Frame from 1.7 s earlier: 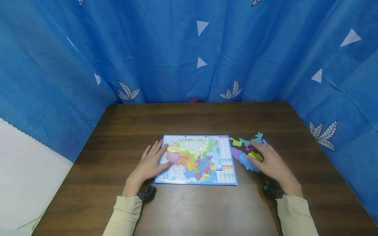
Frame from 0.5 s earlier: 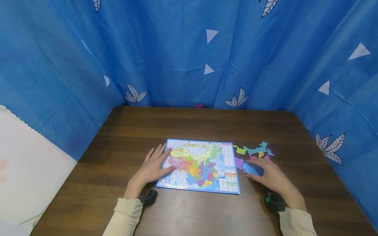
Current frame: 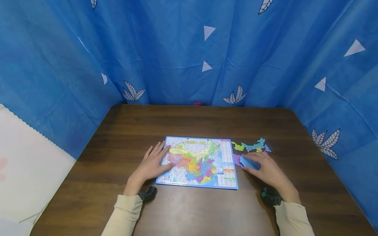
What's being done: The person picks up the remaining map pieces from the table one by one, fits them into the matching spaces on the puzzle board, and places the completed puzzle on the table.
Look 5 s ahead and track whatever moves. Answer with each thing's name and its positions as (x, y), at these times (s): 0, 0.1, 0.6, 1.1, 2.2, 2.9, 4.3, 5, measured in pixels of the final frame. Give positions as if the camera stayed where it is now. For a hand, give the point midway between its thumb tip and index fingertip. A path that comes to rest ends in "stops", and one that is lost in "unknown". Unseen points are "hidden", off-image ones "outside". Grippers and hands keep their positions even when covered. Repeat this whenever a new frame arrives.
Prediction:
large blue map puzzle piece: (249, 163) (249, 162) (247, 160) (242, 159) (231, 153) (223, 150) (205, 148) (198, 147)
right hand: (245, 164) (245, 164) (243, 161) (237, 161) (226, 154) (218, 152) (202, 150) (195, 148)

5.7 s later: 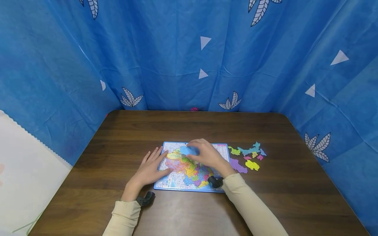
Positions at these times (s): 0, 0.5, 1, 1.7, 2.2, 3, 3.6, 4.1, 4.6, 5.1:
large blue map puzzle piece: (188, 151) (184, 152) (180, 154) (176, 156) stops
right hand: (186, 153) (181, 154) (177, 156) (173, 158) (170, 158) (176, 157) (175, 157) unknown

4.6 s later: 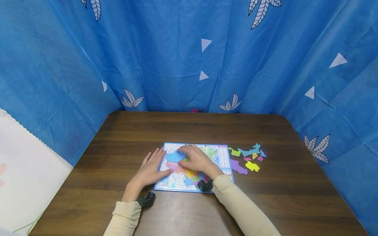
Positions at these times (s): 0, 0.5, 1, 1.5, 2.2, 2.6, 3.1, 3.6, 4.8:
right hand: (177, 158) (177, 159) (177, 160) (177, 160) (178, 159) (180, 156) (186, 155) (193, 156) (212, 161)

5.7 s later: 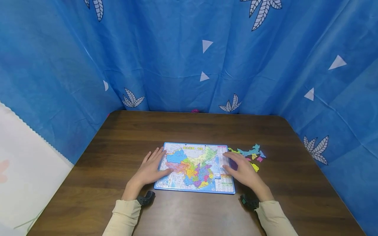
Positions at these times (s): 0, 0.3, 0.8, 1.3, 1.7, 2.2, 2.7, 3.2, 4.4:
right hand: (224, 163) (226, 163) (230, 164) (232, 165) (235, 165) (238, 164) (237, 165) (237, 163) (231, 160)

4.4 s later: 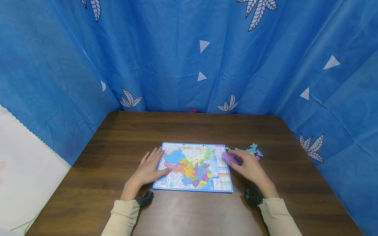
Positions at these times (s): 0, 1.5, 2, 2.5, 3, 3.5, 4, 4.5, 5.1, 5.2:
large purple map puzzle piece: (229, 159) (216, 155) (209, 156) (203, 157) (196, 159) (191, 160) (187, 163) (184, 164) stops
right hand: (229, 159) (214, 158) (208, 158) (201, 159) (195, 161) (189, 163) (184, 165) (181, 166) stops

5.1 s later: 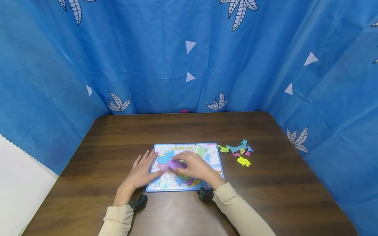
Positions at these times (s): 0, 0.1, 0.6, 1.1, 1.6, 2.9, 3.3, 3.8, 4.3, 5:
large purple map puzzle piece: (175, 165) (175, 166) (173, 166) (171, 166) (167, 167) stops
right hand: (172, 167) (171, 167) (169, 168) (168, 167) (164, 168) (162, 170) (164, 171) (169, 173) (175, 172) (175, 173)

